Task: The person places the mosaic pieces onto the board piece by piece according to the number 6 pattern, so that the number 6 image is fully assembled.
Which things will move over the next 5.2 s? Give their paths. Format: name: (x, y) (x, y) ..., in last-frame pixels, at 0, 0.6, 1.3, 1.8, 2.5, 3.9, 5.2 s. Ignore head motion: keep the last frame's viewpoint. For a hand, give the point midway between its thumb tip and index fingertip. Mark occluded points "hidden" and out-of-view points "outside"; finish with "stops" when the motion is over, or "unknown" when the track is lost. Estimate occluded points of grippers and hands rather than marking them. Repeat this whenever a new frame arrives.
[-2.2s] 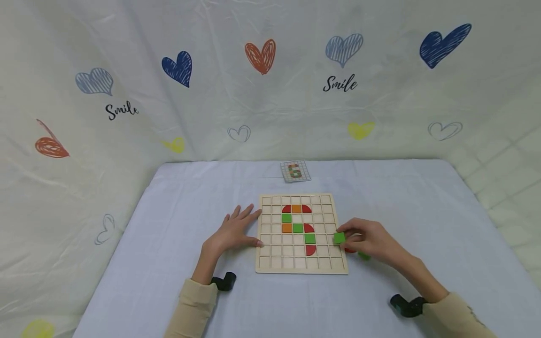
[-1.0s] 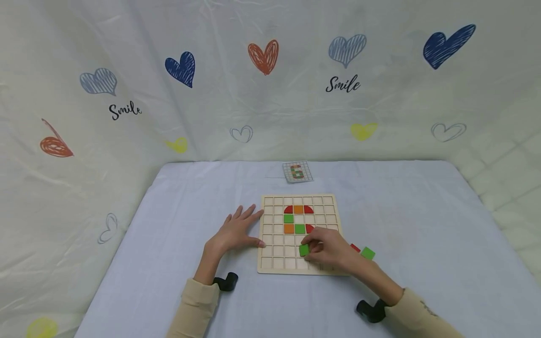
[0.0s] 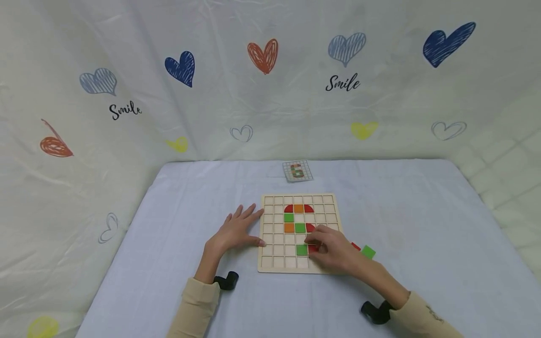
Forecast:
red quarter-circle mosaic tile: (355, 247) (355, 247) (354, 247) (354, 247) (356, 247) (356, 240) (313, 238)
right hand: (315, 251) (344, 248) (358, 248) (360, 251) (361, 250) (359, 245) (317, 241)

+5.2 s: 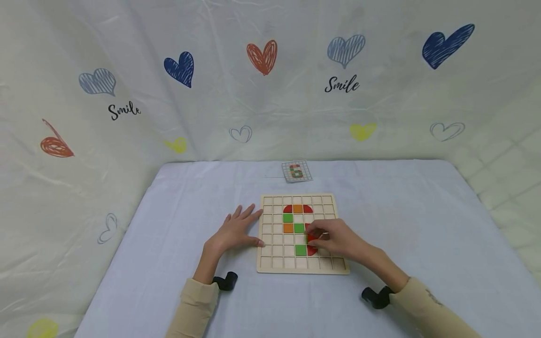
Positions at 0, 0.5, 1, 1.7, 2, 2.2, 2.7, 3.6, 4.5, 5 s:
red quarter-circle mosaic tile: (311, 238) (294, 243) (287, 245) (288, 249) stops
right hand: (316, 242) (297, 246) (291, 250) (294, 253) (297, 253) (305, 249) (332, 247) (374, 256) (371, 260) (363, 258)

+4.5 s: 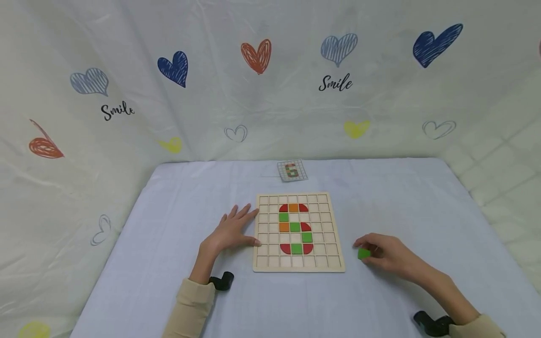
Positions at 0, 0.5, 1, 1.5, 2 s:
green square mosaic tile: (363, 253) (356, 251) (329, 240) (305, 235) (286, 235)
right hand: (367, 256) (359, 255) (338, 241) (313, 237) (294, 238)

